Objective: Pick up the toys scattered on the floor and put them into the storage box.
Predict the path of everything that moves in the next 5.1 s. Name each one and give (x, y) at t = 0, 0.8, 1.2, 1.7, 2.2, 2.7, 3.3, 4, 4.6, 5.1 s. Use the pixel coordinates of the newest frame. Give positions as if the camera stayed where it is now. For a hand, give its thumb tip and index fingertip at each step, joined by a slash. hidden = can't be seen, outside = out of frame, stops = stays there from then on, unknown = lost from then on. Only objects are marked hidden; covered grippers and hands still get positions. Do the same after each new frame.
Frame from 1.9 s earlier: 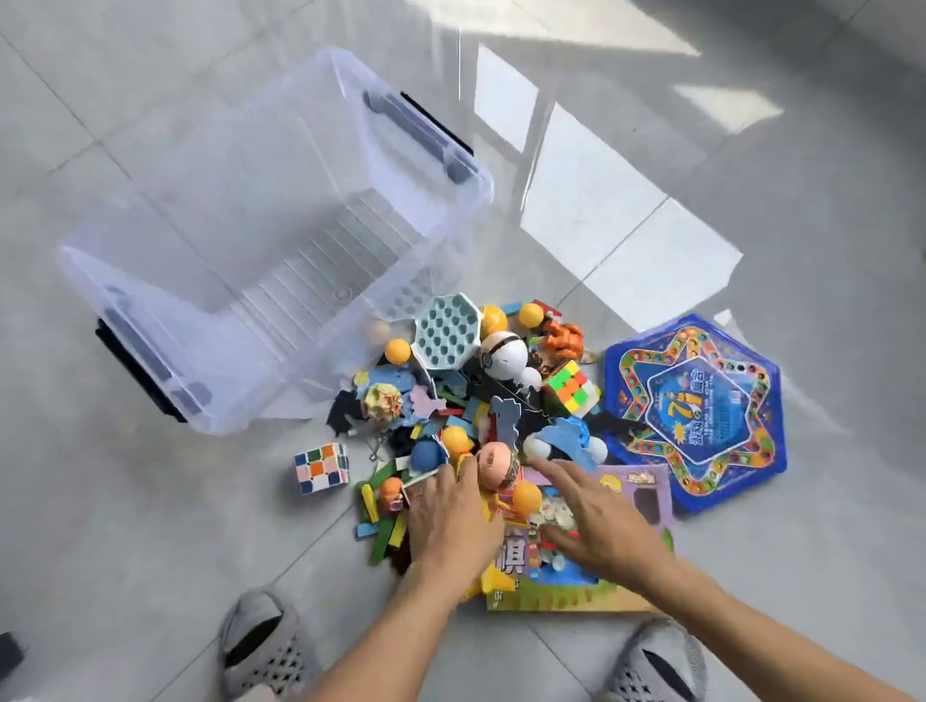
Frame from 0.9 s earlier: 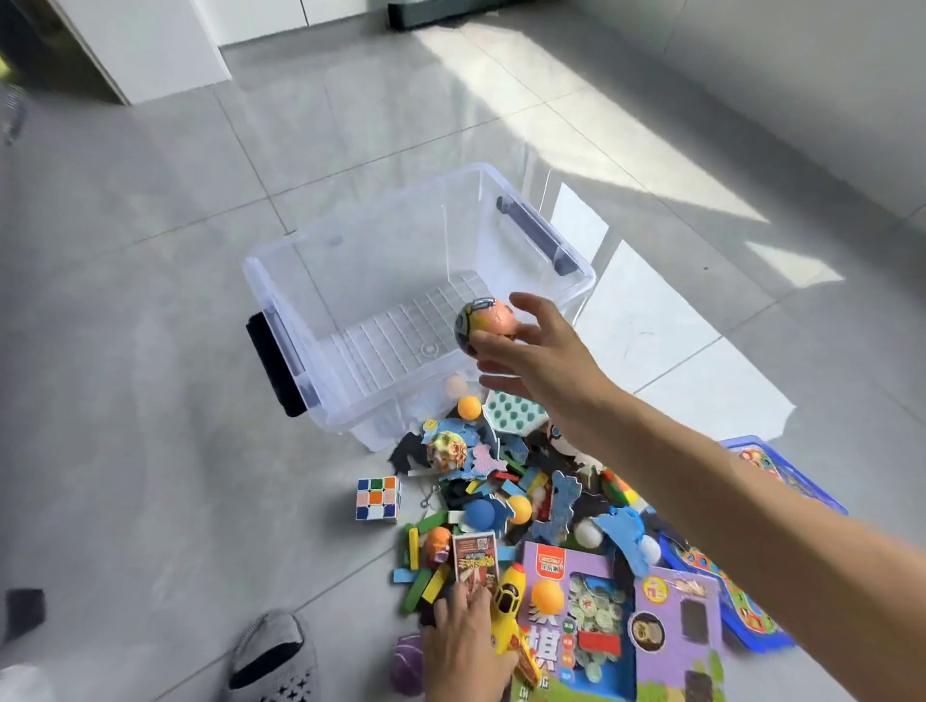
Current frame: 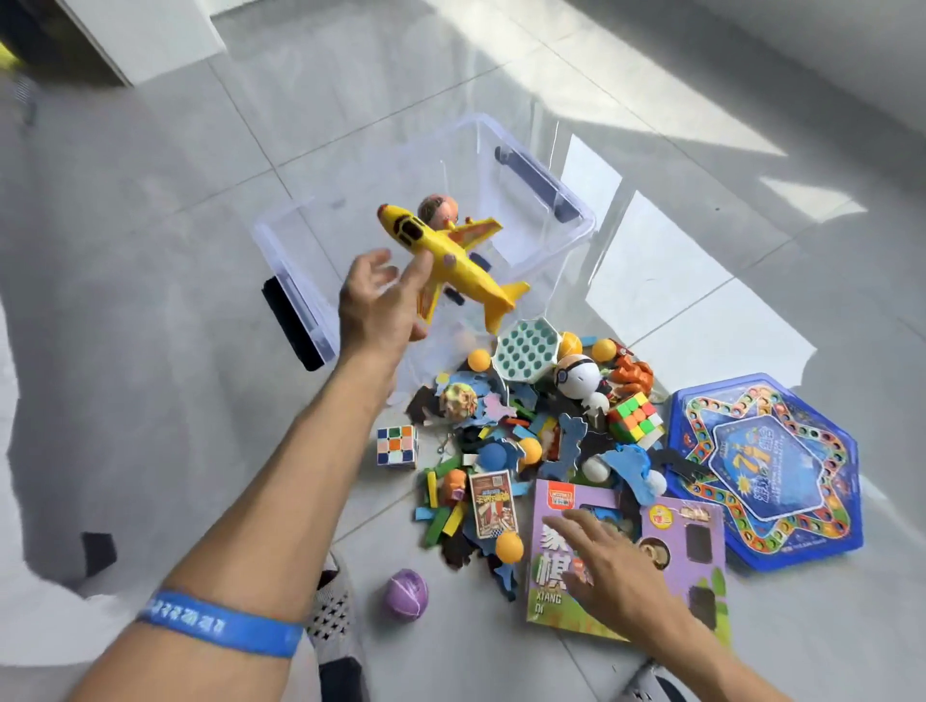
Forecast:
purple ball: (407, 593) (407, 593) (399, 605) (461, 577) (390, 221) (569, 232) stops
orange ping-pong ball: (508, 547) (508, 547) (508, 547) outside (353, 288) (433, 307) (501, 324) stops
clear plastic storage box: (427, 253) (427, 253) (427, 253) (427, 253) (427, 253) (442, 241) (500, 231) stops
blue and black map puzzle piece: (628, 468) (628, 468) (628, 468) (628, 468) (628, 468) (628, 468) (628, 468) (628, 468) (642, 473) (578, 207)
blue map puzzle piece: (566, 446) (566, 446) (566, 446) (566, 446) (566, 446) (566, 446) (566, 446) (566, 446) (564, 449) (514, 232)
long map puzzle piece: hidden hidden hidden hidden hidden hidden hidden hidden (603, 420) (599, 456)
left hand: (413, 257)/(390, 256) (433, 654)/(391, 575) (398, 666)/(374, 602) outside/(469, 689) (385, 299)/(334, 273) (431, 337)/(426, 318) (546, 553)/(544, 530) (532, 535)/(533, 522) (589, 445)/(568, 443) (490, 205)/(493, 218)
right hand: (558, 573)/(539, 514) (473, 604)/(433, 578) (463, 617)/(413, 597) (484, 608)/(474, 556) (428, 259)/(458, 196) (638, 524)/(634, 502) (665, 541)/(726, 520) (680, 513)/(694, 484) (649, 466)/(656, 469) (628, 209)/(628, 215)

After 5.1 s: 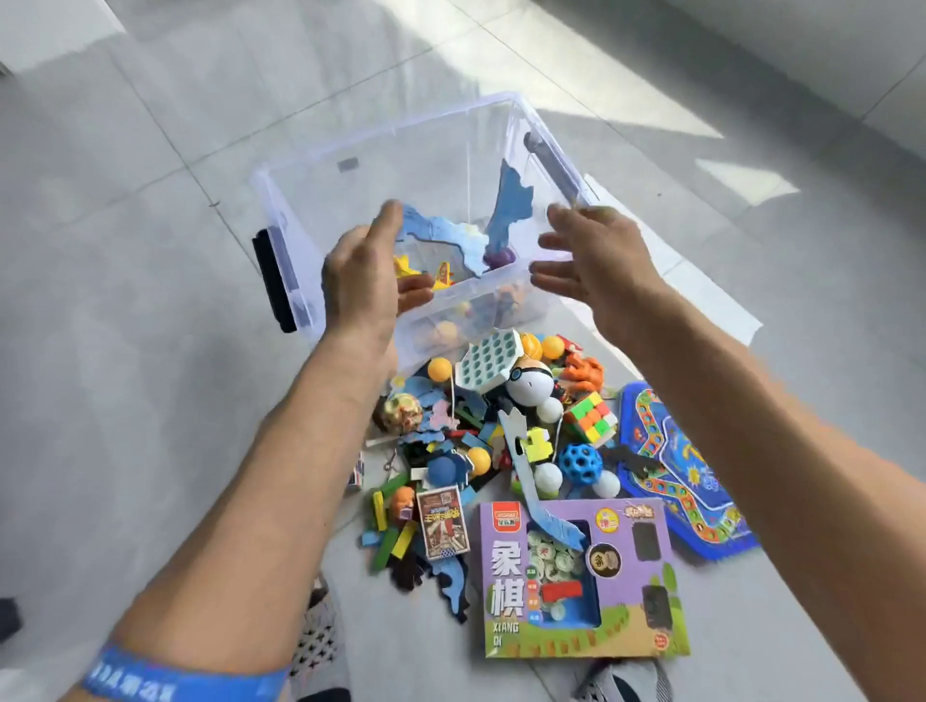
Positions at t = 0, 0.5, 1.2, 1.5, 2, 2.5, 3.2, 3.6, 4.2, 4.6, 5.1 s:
blue and black map puzzle piece: (508, 206) (455, 265) hidden hidden hidden hidden hidden hidden hidden hidden hidden
blue map puzzle piece: (441, 236) (429, 254) hidden hidden hidden hidden hidden hidden hidden hidden hidden
long map puzzle piece: (535, 485) (507, 482) (527, 393) (480, 228) (401, 284) stops
blue map puzzle piece: (457, 465) (466, 479) (421, 241) (442, 249) stops
small blue ball: (441, 472) (441, 472) (441, 472) (441, 472) (461, 476) (411, 270) (384, 259) stops
yellow-green cube toy: (537, 444) (537, 444) (537, 444) (537, 444) (523, 347) (512, 267) (409, 247) stops
orange ping-pong ball: (477, 460) (477, 460) (477, 460) (477, 460) (477, 460) (477, 460) (459, 359) (446, 289) (395, 244) stops
white ping-pong ball: (547, 476) (547, 476) (547, 476) (547, 476) (547, 476) (547, 476) (532, 464) (488, 185) (487, 218) stops
blue lattice ball: (580, 465) (580, 465) (580, 465) (580, 465) (580, 465) (580, 465) (580, 465) (580, 465) (568, 466) (592, 386) (480, 260)
white ball with black stripe: (530, 382) (530, 382) (530, 382) (530, 382) (530, 382) (530, 382) (530, 382) (530, 382) (536, 383) (541, 383) (401, 198)
left hand: (396, 213)/(403, 227) (468, 487)/(471, 456) (376, 240)/(365, 228) (400, 365)/(401, 354) (470, 482)/(464, 452) (430, 261)/(392, 236) (503, 496)/(513, 464) (466, 287)/(429, 264) (535, 392)/(555, 361) (552, 399)/(537, 355) (425, 220)/(368, 186)
right hand: (551, 211)/(555, 216) (525, 554)/(538, 541) (547, 475)/(553, 463) (494, 276)/(511, 263) (532, 467)/(526, 437) (510, 287)/(547, 232) (526, 478)/(522, 448) (534, 259)/(562, 217) (573, 497)/(563, 459) (572, 412)/(608, 376) (548, 341)/(551, 328)

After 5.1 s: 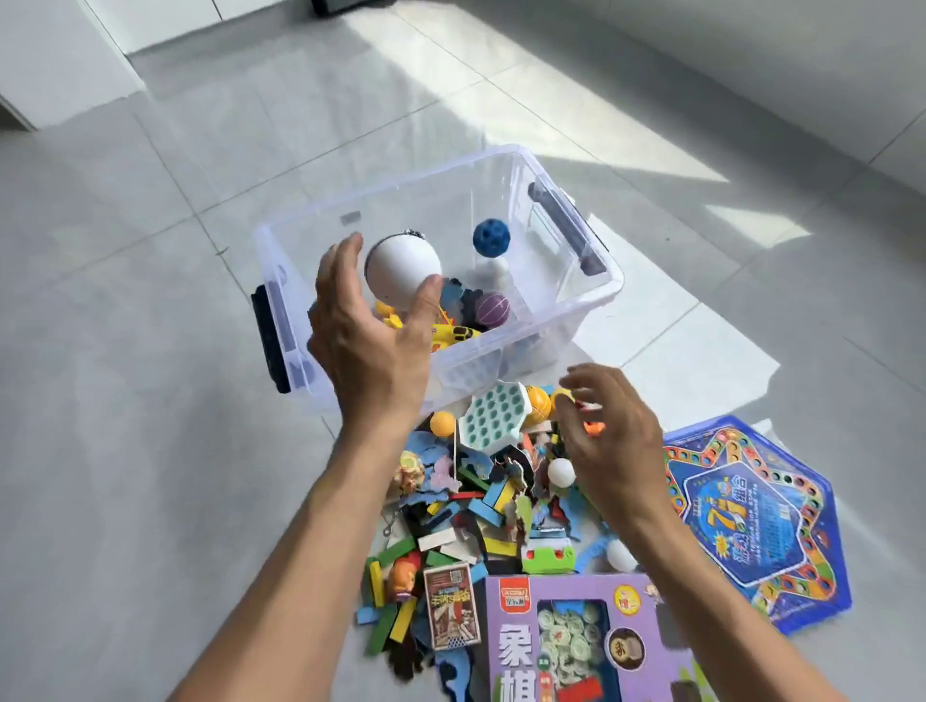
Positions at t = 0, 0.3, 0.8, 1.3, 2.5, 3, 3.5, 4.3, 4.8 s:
white ball with black stripe: (402, 269) (371, 341) stops
mint hexagonal pop-it toy: (493, 415) (496, 415) (511, 411) (406, 272) (407, 376) stops
green and orange puzzle cube: (604, 484) (604, 484) (602, 493) (482, 298) stops
gold dimpled ball: (408, 470) (408, 470) (408, 470) (408, 470) (411, 306) (366, 307) stops
white ping-pong ball: (561, 472) (561, 472) (561, 472) (561, 472) (508, 270) (477, 275) stops
dark map puzzle piece: hidden hidden hidden hidden hidden (509, 452) (522, 462) (530, 477) (607, 421)
thin map puzzle piece: hidden hidden hidden hidden hidden hidden (466, 463) (494, 447) (523, 448)
left hand: (429, 288)/(369, 252) (501, 450)/(496, 435) (502, 431)/(495, 430) (395, 304)/(368, 289) (452, 314)/(382, 280) (468, 495)/(449, 455) (464, 466)/(464, 467) (483, 430)/(488, 412) (500, 448)/(490, 451)
right hand: (561, 408)/(564, 394) (595, 483)/(619, 452) (587, 487)/(619, 471) (574, 355)/(588, 327) (508, 295)/(527, 259) (527, 467)/(537, 456) (528, 473)/(532, 476) (528, 489)/(541, 480) (584, 436)/(588, 430)

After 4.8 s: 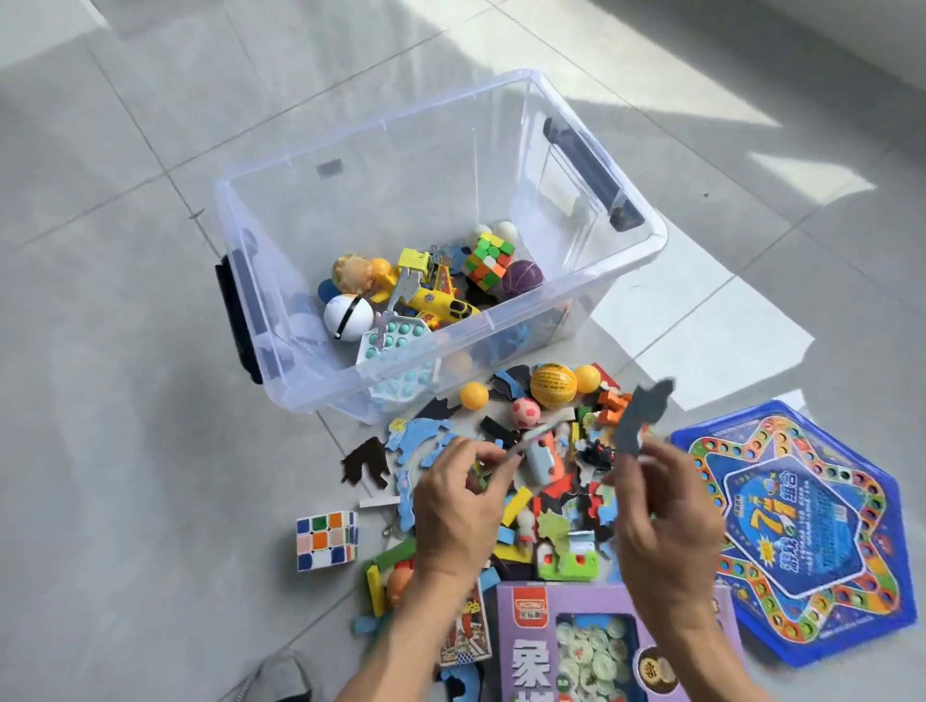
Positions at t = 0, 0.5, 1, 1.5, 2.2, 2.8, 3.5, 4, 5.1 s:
dark map puzzle piece: (642, 412) (467, 271) (467, 271) hidden hidden hidden hidden hidden hidden
thin map puzzle piece: (535, 434) (445, 266) (445, 266) (445, 266) hidden hidden hidden hidden hidden
black map puzzle piece: (676, 539) (668, 540) (661, 541) (654, 399) hidden hidden hidden hidden hidden
yellow wooden block: hidden hidden hidden hidden hidden hidden (434, 231) (465, 236) (465, 236)
left hand: (512, 447)/(500, 451) (510, 382)/(496, 349) (514, 500)/(512, 472) (518, 481)/(514, 491) (497, 507)/(523, 461) (519, 515)/(513, 495) (430, 270)/(420, 246) (506, 546)/(503, 499) (473, 217)/(443, 216)
right hand: (620, 439)/(625, 431) (690, 439)/(705, 400) (658, 553)/(675, 552) (638, 438)/(654, 444) (624, 536)/(602, 480) (601, 527)/(610, 522) (569, 180)/(594, 186) (546, 536)/(542, 491) (599, 194)/(587, 225)

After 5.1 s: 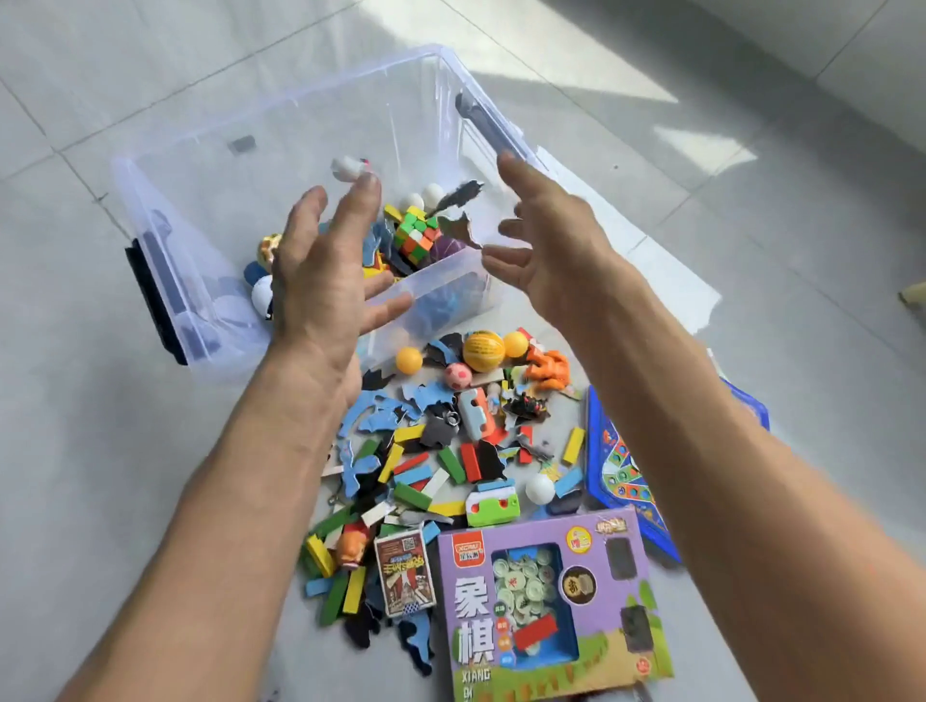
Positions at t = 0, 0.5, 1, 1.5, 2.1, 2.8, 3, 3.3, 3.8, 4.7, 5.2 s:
white ping-pong ball: (538, 489) (531, 488) hidden hidden hidden (417, 266) stops
blue wooden block: hidden (613, 359) (613, 359) (583, 325) (541, 277) (333, 236) (333, 236) (333, 236) hidden hidden hidden
small yellow puzzle piece: hidden hidden hidden (465, 435) (437, 322) hidden hidden hidden hidden hidden hidden
orange toy tiger: (547, 369) (547, 369) (547, 369) (547, 369) (547, 369) (540, 380) (541, 406) (524, 308) (366, 264) stops
grey and orange flat toy: (476, 414) (476, 414) (476, 414) (476, 414) (476, 414) (481, 446) (482, 454) (457, 405) (370, 221) stops
small pink ball: (457, 376) (457, 376) (457, 376) (457, 376) (457, 376) (457, 376) (457, 376) (457, 376) (425, 324) (325, 166) (316, 268)
yellow mini basketball: (483, 350) (483, 350) (483, 350) (483, 350) (483, 350) (483, 350) (483, 350) (483, 350) (483, 350) (483, 350) (492, 385)
left hand: (377, 187)/(355, 188) (490, 476)/(489, 451) (493, 469)/(496, 458) (469, 447)/(471, 424) (431, 306)/(411, 289) (476, 441)/(502, 381) (452, 450)/(473, 424) (484, 393)/(475, 411) (488, 325)/(505, 308) (359, 198)/(328, 171) (416, 383)/(423, 357)
right hand: (497, 164)/(495, 194) (524, 494)/(532, 468) (618, 382)/(616, 378) (624, 378)/(633, 364) (530, 289)/(533, 284) (564, 403)/(540, 350) (534, 417)/(542, 379) (513, 290)/(519, 259) (519, 454)/(522, 436) (553, 281)/(548, 270) (479, 396)/(487, 355)

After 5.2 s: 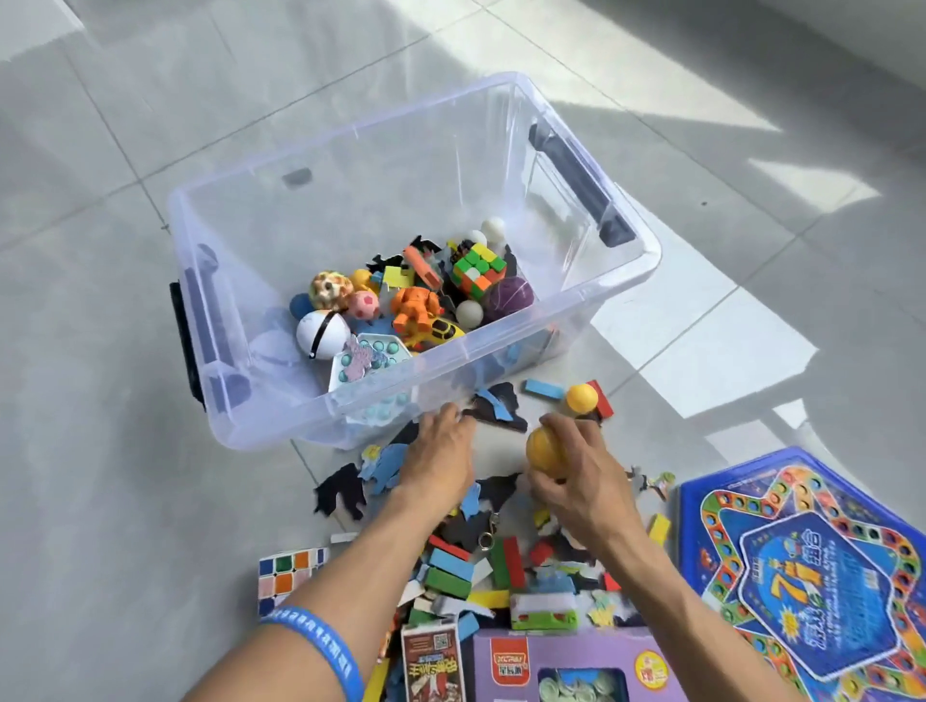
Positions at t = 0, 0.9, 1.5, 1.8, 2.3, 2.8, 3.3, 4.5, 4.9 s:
yellow mini basketball: (548, 450) (461, 294) stops
orange ping-pong ball: (580, 398) (578, 391) (595, 427) (456, 233) (443, 239) stops
blue and black puzzle pieces: (495, 407) (495, 407) (512, 458) (431, 283) (370, 280) (370, 280) hidden hidden hidden
red wooden block: (599, 400) (599, 400) (599, 400) (599, 400) (574, 452) (594, 296) hidden hidden hidden
black map puzzle piece: (498, 491) (498, 491) (498, 491) (498, 491) (521, 466) (508, 415) (349, 253) hidden hidden
left hand: (461, 440)/(470, 409) (531, 456)/(535, 406) (498, 461)/(503, 451) (428, 297)/(387, 263) (507, 470)/(503, 434) (511, 438)/(511, 439) (397, 462)/(403, 440) (347, 419)/(355, 410) (409, 484)/(394, 438)
right hand: (534, 466)/(545, 418) (576, 408)/(561, 360) (565, 421)/(599, 385) (539, 186)/(577, 165) (572, 454)/(585, 450) (591, 286)/(607, 291) (519, 432)/(525, 416) (521, 369)/(519, 346) (459, 522)/(461, 498)

